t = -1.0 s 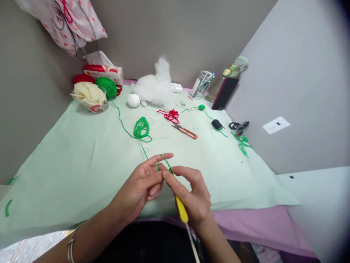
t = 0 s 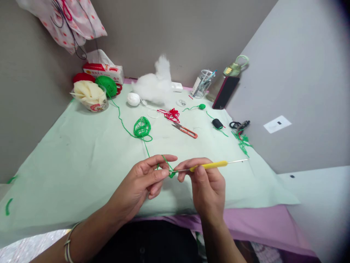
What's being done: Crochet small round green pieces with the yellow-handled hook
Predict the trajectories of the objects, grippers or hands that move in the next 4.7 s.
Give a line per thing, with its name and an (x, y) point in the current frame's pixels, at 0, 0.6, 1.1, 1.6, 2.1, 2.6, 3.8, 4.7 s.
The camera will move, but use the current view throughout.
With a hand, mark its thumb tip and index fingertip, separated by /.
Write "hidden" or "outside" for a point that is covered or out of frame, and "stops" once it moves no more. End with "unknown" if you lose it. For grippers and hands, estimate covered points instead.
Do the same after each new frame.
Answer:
yellow-handled crochet hook: (209, 166) (204, 185) (212, 176) (212, 173) (212, 176) (210, 169) (198, 197) (218, 188)
left hand: (174, 167)/(177, 158) (178, 168)/(176, 149) (176, 169)/(180, 159) (172, 165)/(174, 159) stops
right hand: (197, 166)/(185, 168) (182, 173)/(173, 168) (190, 169)/(181, 167) (191, 167)/(182, 168) (189, 168)/(180, 168) (194, 167)/(185, 168) (181, 175)/(173, 169) (192, 174)/(182, 169)

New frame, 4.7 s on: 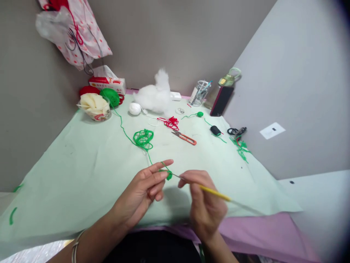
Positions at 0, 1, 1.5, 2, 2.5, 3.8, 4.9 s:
yellow-handled crochet hook: (214, 193) (214, 203) (212, 186) (198, 208) (208, 173) (204, 186) (208, 184)
small green crochet piece in progress: (169, 175) (173, 177) (177, 179) (174, 182) (175, 179) stops
left hand: (172, 171)/(175, 164) (175, 172)/(177, 163) (179, 176)/(177, 163) stops
right hand: (190, 180)/(181, 175) (191, 187)/(182, 179) (190, 178)/(181, 176) (183, 184)/(175, 178) (194, 171)/(186, 171) (180, 175)/(179, 174) (189, 175)/(181, 174)

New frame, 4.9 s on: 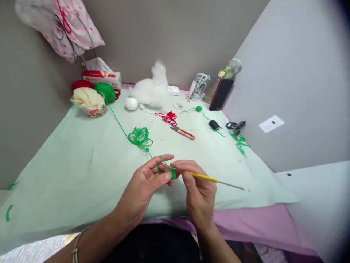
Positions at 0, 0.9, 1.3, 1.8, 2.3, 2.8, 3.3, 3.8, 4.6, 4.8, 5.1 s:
yellow-handled crochet hook: (205, 178) (204, 166) (201, 191) (190, 198) (206, 171) (206, 171) (206, 176) (202, 196) (200, 205) (215, 185) (187, 210)
loose tangle of green yarn: (140, 138) (140, 138) (143, 143) (142, 145) (142, 145) (142, 145) (142, 145) (145, 149) stops
right hand: (187, 169)/(177, 169) (194, 165)/(184, 168) (183, 177)/(174, 172) (177, 179)/(171, 170) (189, 166)/(180, 166) (192, 167)/(183, 168) (184, 170)/(178, 170) (182, 180)/(174, 174) (178, 183)/(168, 176) (190, 174)/(181, 170) (176, 180)/(168, 175)

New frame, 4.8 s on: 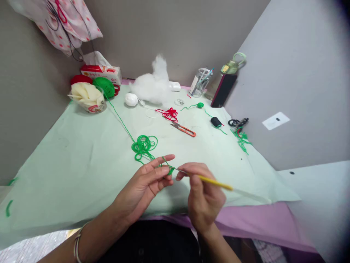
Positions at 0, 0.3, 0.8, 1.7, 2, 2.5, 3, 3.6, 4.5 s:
yellow-handled crochet hook: (215, 183) (186, 207) (208, 167) (221, 175) (212, 171) (206, 188) (192, 198) (209, 168) (208, 201)
loose tangle of green yarn: (144, 147) (144, 147) (144, 147) (148, 152) (148, 152) (150, 157) stops
right hand: (190, 172)/(180, 167) (176, 178)/(167, 172) (191, 164)/(183, 165) (198, 169)/(189, 166) (191, 165)/(182, 164) (185, 175)/(177, 168) (178, 176)/(173, 168) (192, 164)/(183, 163) (180, 183)/(172, 180)

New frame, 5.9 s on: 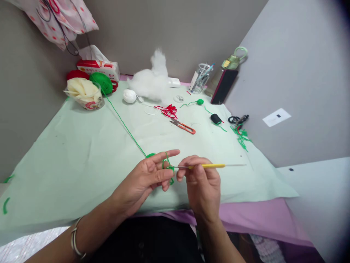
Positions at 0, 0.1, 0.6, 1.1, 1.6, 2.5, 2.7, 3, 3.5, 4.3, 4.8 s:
yellow-handled crochet hook: (209, 166) (205, 159) (203, 161) (198, 167) (195, 164) (200, 173) (205, 173) (205, 175) (201, 191) (211, 164) (220, 167)
small green crochet piece in progress: (171, 172) (172, 171) (176, 169) (174, 167) (171, 164) (174, 164) (175, 167) (173, 164) (175, 169) (173, 165) (172, 167)
left hand: (178, 170)/(179, 152) (176, 171)/(182, 158) (178, 172)/(178, 156) (173, 168)/(176, 153) (168, 163)/(172, 148) (174, 160)/(173, 144) (174, 162)/(173, 146) (176, 163)/(172, 142) (175, 159)/(177, 148) (177, 165)/(175, 146) (175, 165)/(175, 150)
right hand: (198, 163)/(189, 164) (198, 156)/(192, 162) (191, 159)/(183, 160) (176, 167)/(181, 166) (172, 165)/(177, 165) (175, 165)/(176, 164) (181, 164)/(175, 162) (179, 165)/(175, 162) (181, 170)/(174, 161) (189, 159)/(182, 158) (199, 164)/(187, 164)

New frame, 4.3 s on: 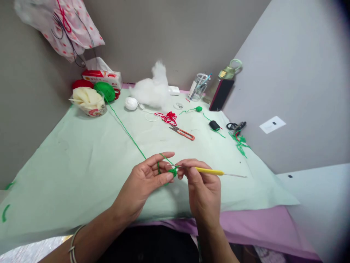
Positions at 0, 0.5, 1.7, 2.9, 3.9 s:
yellow-handled crochet hook: (209, 172) (217, 175) (191, 210) (220, 184) (214, 190)
left hand: (176, 172)/(175, 154) (174, 172)/(174, 157) (177, 172)/(177, 156) (174, 172)/(174, 157) (173, 166)/(179, 160)
right hand: (188, 167)/(181, 166) (197, 172)/(186, 172) (177, 183)/(169, 175) (193, 178)/(182, 174) (190, 177)/(181, 172)

